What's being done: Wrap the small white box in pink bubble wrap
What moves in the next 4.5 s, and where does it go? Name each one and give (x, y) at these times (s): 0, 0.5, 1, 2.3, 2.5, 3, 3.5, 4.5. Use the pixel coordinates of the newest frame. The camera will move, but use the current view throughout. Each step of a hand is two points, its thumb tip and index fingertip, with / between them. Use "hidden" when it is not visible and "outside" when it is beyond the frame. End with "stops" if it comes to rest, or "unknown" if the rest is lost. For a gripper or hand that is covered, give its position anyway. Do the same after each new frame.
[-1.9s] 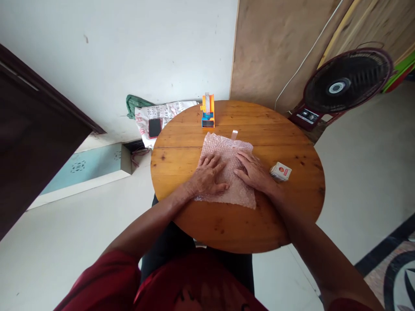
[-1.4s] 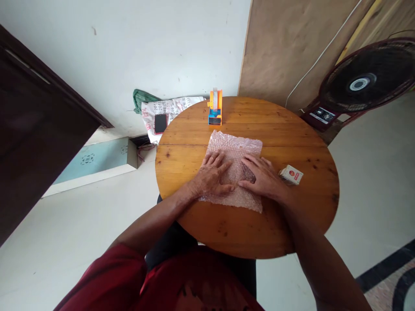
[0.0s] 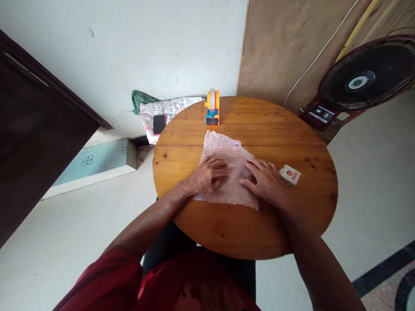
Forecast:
small white box with red logo: (290, 175) (290, 175) (290, 175) (204, 157) (229, 159) (239, 166) (230, 169) (228, 171)
left hand: (220, 180)/(229, 176) (226, 185)/(232, 174) (229, 198)/(237, 177) (225, 198)/(237, 178) (228, 199)/(240, 176) (218, 181)/(226, 169) (214, 180)/(227, 162) (213, 179)/(226, 161)
right hand: (241, 179)/(243, 165) (242, 175)/(246, 160) (251, 175)/(248, 167) (194, 156)/(201, 159) (224, 153)/(226, 156) (232, 168)/(235, 161) (233, 178)/(229, 161) (232, 180)/(228, 163)

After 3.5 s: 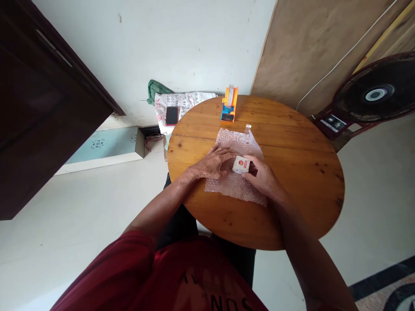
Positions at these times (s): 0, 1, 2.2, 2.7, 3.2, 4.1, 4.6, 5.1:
pink bubble wrap sheet: (235, 168) (235, 168) (235, 168) (235, 168) (235, 168) (236, 166) (238, 163) (239, 160)
left hand: (225, 173)/(239, 158) (224, 173)/(238, 157) (224, 172)/(238, 156) (224, 172)/(238, 156) (225, 172)/(239, 156) (231, 195)/(235, 192) (232, 186)/(233, 186) (238, 174)/(241, 173)

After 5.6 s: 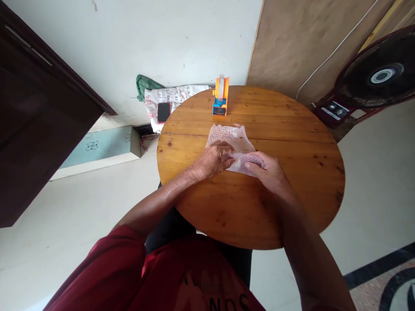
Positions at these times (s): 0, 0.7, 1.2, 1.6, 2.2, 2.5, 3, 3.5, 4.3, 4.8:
left hand: (235, 159)/(232, 161) (234, 163)/(230, 165) (233, 164)/(230, 163) (233, 162)/(230, 163) (234, 162)/(232, 159) (235, 161)/(231, 159) (233, 161)/(231, 158) (222, 162)/(217, 161) (218, 162)/(205, 162) (218, 163)/(217, 162)
right hand: (246, 164)/(243, 160) (244, 164)/(240, 163) (243, 164)/(244, 168) (246, 162)/(250, 168) (244, 163)/(242, 161) (234, 169)/(230, 167) (235, 168)/(232, 163) stops

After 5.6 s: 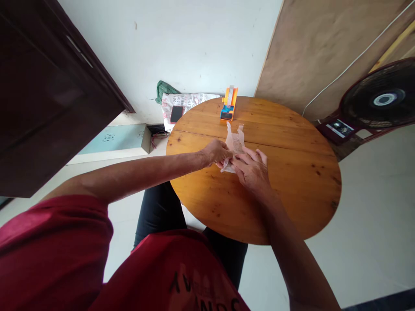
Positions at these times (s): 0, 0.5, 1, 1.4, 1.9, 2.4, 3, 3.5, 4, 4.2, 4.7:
left hand: (231, 157)/(232, 157) (234, 158)/(236, 160) (235, 158)/(235, 161) (232, 165)/(233, 167) (233, 168)/(237, 164) stops
right hand: (235, 164)/(229, 161) (235, 164)/(236, 151) (236, 165)/(237, 148) (240, 165)/(240, 148) (254, 161)/(251, 155) (252, 165)/(253, 163) (249, 165)/(254, 171) (247, 167)/(256, 172) (246, 164)/(262, 152) (244, 159)/(258, 151) (241, 155)/(243, 150)

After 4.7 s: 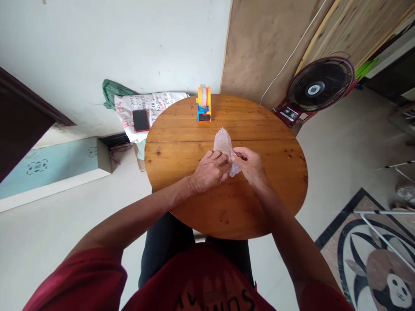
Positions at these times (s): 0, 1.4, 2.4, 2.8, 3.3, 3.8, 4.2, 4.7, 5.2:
pink bubble wrap sheet: (225, 152) (225, 152) (226, 161) stops
left hand: (228, 170)/(229, 166) (229, 164)/(222, 159) (226, 174)/(224, 167) (226, 176)/(224, 164) (231, 178)/(231, 157) (231, 178)/(232, 158) (230, 177)/(230, 156) (231, 176)/(229, 171) (231, 176)/(230, 171)
right hand: (232, 157)/(231, 151) (236, 166)/(229, 145) (236, 175)/(229, 158) (243, 159)/(239, 155) (236, 152)/(225, 150) (235, 150)/(230, 155) (229, 153)/(225, 155) (233, 150)/(235, 147) (227, 150)/(233, 153)

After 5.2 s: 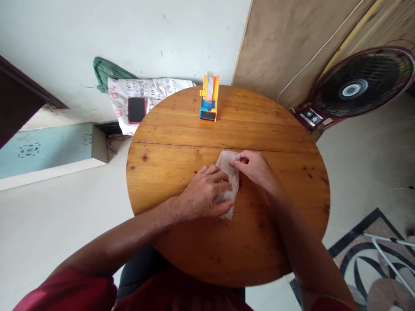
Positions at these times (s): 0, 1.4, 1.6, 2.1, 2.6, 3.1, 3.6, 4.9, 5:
pink bubble wrap sheet: (229, 181) (228, 179) (228, 181) (225, 178) (225, 183) (225, 194) (224, 200) (216, 210) (216, 210)
left hand: (232, 202)/(231, 191) (227, 199)/(225, 197) (227, 198)/(227, 195) (224, 195)/(222, 177) (224, 193)/(207, 165) (218, 193)/(216, 182) (215, 197)/(222, 184) (207, 204)/(220, 206) (207, 205)/(220, 206)
right hand: (231, 162)/(239, 166) (234, 166)/(242, 164) (238, 174)/(244, 170) (226, 167)/(240, 168) (235, 184)/(244, 187) (233, 209)/(237, 215) (230, 216)/(230, 216) (223, 223)/(214, 227) (223, 222)/(214, 226)

